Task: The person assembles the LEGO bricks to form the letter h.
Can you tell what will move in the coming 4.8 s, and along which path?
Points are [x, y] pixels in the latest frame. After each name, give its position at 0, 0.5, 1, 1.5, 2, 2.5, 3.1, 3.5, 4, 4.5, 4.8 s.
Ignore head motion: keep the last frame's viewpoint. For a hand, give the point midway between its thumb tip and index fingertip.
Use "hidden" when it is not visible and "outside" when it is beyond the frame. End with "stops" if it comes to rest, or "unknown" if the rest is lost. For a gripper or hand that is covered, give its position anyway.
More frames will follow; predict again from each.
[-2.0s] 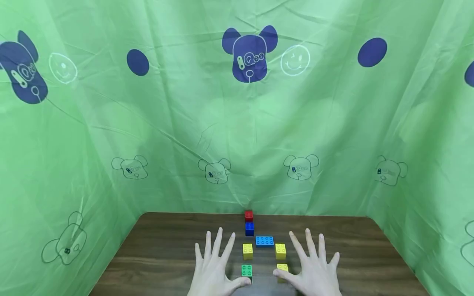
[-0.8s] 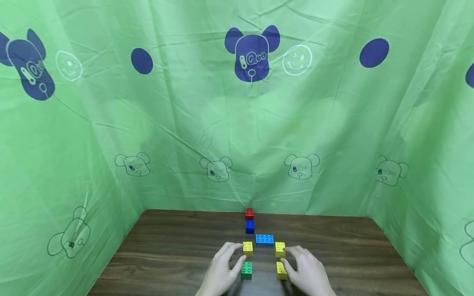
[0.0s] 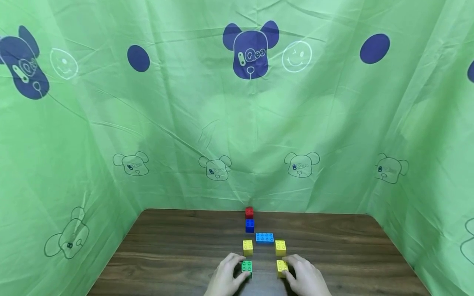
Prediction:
yellow square brick: [282, 268] [281, 266] [281, 265] [276, 257] [260, 242] [250, 246] [246, 256] stops
right hand: [282, 271] [279, 269] [280, 269] [275, 259] [259, 245] [249, 247] [243, 259] [243, 261] stops

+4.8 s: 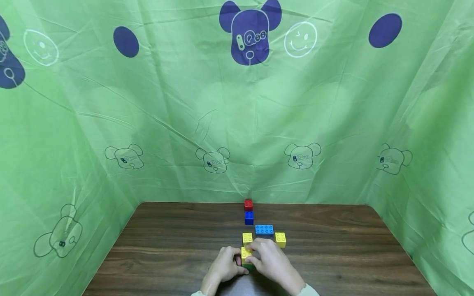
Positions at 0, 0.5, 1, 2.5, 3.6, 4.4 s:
green square brick: [247, 267] [248, 267] [247, 266] [248, 268] hidden [203, 259]
yellow square brick: [246, 255] [246, 255] [246, 254] [247, 257] [247, 257] [202, 246]
left hand: [244, 272] [244, 271] [244, 272] [245, 271] [244, 266] [200, 255]
right hand: [244, 258] [244, 259] [243, 258] [243, 261] [244, 255] [278, 234]

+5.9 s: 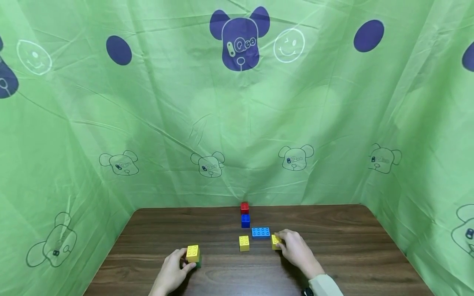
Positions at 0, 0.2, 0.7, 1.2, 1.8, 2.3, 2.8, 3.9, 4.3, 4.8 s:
yellow square brick: [244, 243] [244, 243] [244, 243] [244, 243] [244, 243] [246, 245] [261, 254] [267, 260] stops
left hand: [191, 262] [189, 260] [196, 234] [235, 233] [242, 246] [244, 248] [258, 257] [268, 265] stops

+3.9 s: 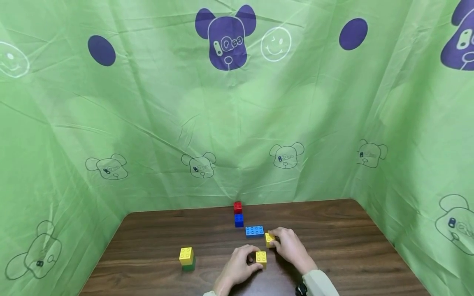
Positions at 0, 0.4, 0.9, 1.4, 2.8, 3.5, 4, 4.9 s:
yellow square brick: [270, 239] [269, 239] [266, 237] [261, 247] [260, 250] stops
right hand: [268, 241] [268, 240] [266, 238] [260, 248] [258, 254] [260, 253] [258, 254] [259, 257]

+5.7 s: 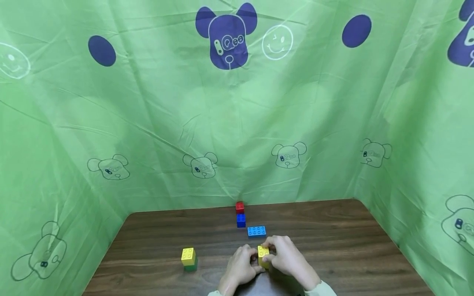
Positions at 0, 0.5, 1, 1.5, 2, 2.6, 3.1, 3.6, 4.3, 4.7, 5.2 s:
green square brick: [190, 267] [190, 267] [190, 267] [190, 267] [192, 267] [194, 267] [206, 268] [228, 270] [246, 273] stops
yellow square brick: [188, 257] [188, 257] [188, 257] [188, 257] [188, 257] [191, 255] [203, 255] [227, 256] [244, 260] stops
yellow square brick: [264, 266] [265, 266] [264, 265] [262, 265] [272, 259] [275, 263] [273, 264] stops
yellow square brick: [263, 254] [263, 254] [263, 253] [263, 251] [273, 248] [275, 251] [274, 252] stops
left hand: [260, 271] [262, 270] [262, 267] [254, 254] [199, 244] [190, 260] [203, 260] [227, 261] [245, 265] stops
right hand: [261, 258] [261, 258] [261, 259] [260, 258] [271, 252] [274, 256] [271, 257] [270, 258] [270, 261] stops

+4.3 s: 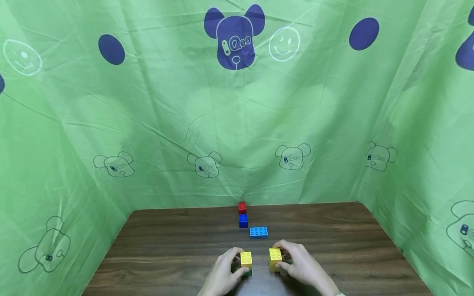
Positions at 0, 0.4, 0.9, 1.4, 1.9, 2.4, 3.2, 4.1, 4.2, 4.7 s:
green square brick: [247, 273] [248, 273] [249, 273] [249, 273] [249, 273] [249, 273] [248, 273] [252, 273] [253, 273] [257, 272]
left hand: [247, 265] [246, 266] [247, 268] [247, 270] [247, 273] [247, 272] [247, 271] [250, 271] [252, 271] [256, 271]
right hand: [273, 261] [273, 262] [272, 264] [280, 240] [261, 218] [256, 233] [257, 236] [257, 229] [257, 229] [258, 235]

